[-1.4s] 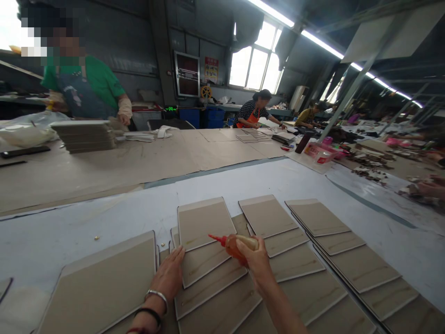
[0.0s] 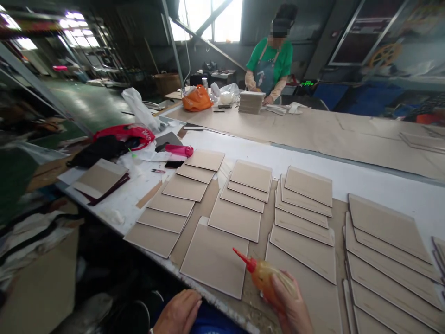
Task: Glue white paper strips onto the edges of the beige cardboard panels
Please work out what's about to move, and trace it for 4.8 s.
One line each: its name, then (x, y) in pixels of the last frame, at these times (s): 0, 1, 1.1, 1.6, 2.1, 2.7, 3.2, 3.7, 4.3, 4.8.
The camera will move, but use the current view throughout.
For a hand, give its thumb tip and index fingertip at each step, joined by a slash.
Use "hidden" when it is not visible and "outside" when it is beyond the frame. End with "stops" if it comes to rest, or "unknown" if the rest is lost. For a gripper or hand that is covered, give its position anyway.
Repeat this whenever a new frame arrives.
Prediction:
glue squeeze bottle with red nozzle: (266, 279) (197, 306) (196, 306) (199, 310) (234, 333) (219, 320) (224, 248) (229, 243) (262, 258) (236, 210)
left hand: (199, 305)/(203, 304) (172, 259)/(186, 259) (172, 259)/(186, 260) (171, 259)/(186, 260) (172, 259)/(186, 261) (177, 255)/(188, 256) (198, 231)/(210, 227) (198, 231)/(210, 228) (198, 229)/(209, 227) (213, 207)/(222, 204)
right hand: (274, 277)/(280, 272) (195, 305)/(214, 308) (193, 305)/(212, 307) (198, 310)/(216, 315) (231, 329)/outside (219, 315)/(238, 327) (223, 246)/(238, 252) (228, 241)/(242, 244) (259, 252)/(277, 262) (235, 206)/(247, 208)

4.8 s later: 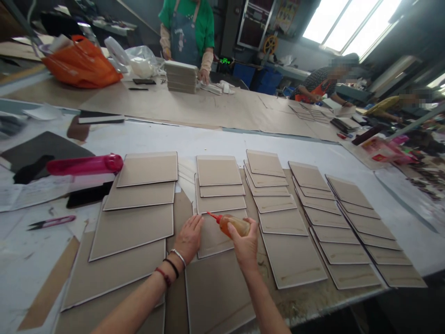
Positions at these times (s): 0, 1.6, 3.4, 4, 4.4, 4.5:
glue squeeze bottle with red nozzle: (233, 225) (229, 201) (229, 187) (256, 187) (245, 189) (228, 198)
left hand: (196, 231)/(204, 221) (197, 209)/(205, 200) (196, 208)/(205, 199) (196, 208)/(205, 200) (197, 208)/(206, 199) (203, 215)/(208, 204)
right hand: (230, 222)/(242, 217) (227, 198)/(238, 195) (228, 184)/(239, 182) (252, 184)/(265, 184) (242, 184)/(255, 185) (225, 189)/(230, 188)

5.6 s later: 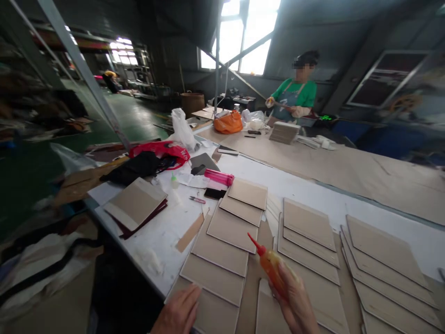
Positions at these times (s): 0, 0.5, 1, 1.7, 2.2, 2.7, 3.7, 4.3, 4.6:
glue squeeze bottle with red nozzle: hidden (251, 211) (244, 199) (264, 208) (250, 209) (236, 211) hidden (228, 244) (243, 254)
left hand: (196, 307)/(206, 291) (224, 206)/(230, 200) (226, 204)/(231, 199) (226, 204)/(231, 198) (225, 203)/(230, 198) (216, 206)/(222, 203) (213, 208)/(221, 203) (201, 225)/(212, 225) (201, 226)/(212, 226)

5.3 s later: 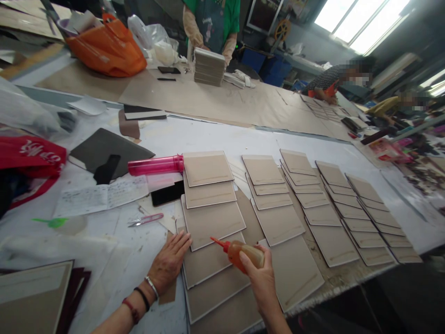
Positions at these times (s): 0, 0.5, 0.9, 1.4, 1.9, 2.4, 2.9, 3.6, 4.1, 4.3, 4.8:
glue squeeze bottle with red nozzle: (243, 255) (230, 296) (256, 287) (272, 281) (226, 313) (244, 333) (260, 327) (276, 323) outside outside outside
left hand: (180, 251)/(193, 240) (170, 285)/(188, 273) (170, 285)/(190, 272) (171, 285)/(189, 272) (172, 285)/(189, 272) (173, 317)/(193, 304) (175, 318)/(193, 305) (176, 318)/(193, 305) (174, 327)/(192, 315) outside outside
right hand: (245, 253)/(256, 245) (228, 296)/(242, 280) (255, 285)/(268, 277) (269, 279)/(283, 273) (234, 306)/(236, 293) outside/(256, 315) (260, 328)/(273, 315) (274, 321)/(287, 311) outside/(258, 330) outside outside

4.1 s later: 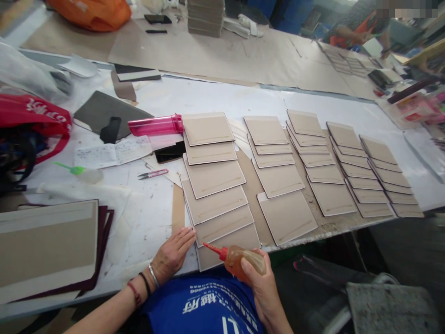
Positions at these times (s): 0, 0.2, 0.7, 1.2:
glue squeeze bottle with red nozzle: (243, 262) (251, 276) (245, 280) (270, 277)
left hand: (184, 246)/(198, 240) (187, 261)/(198, 257) (190, 261)/(201, 258) (191, 260)/(202, 258)
right hand: (245, 259)/(252, 251) (249, 275)/(262, 263) (244, 281)/(256, 269) (269, 278)/(282, 271)

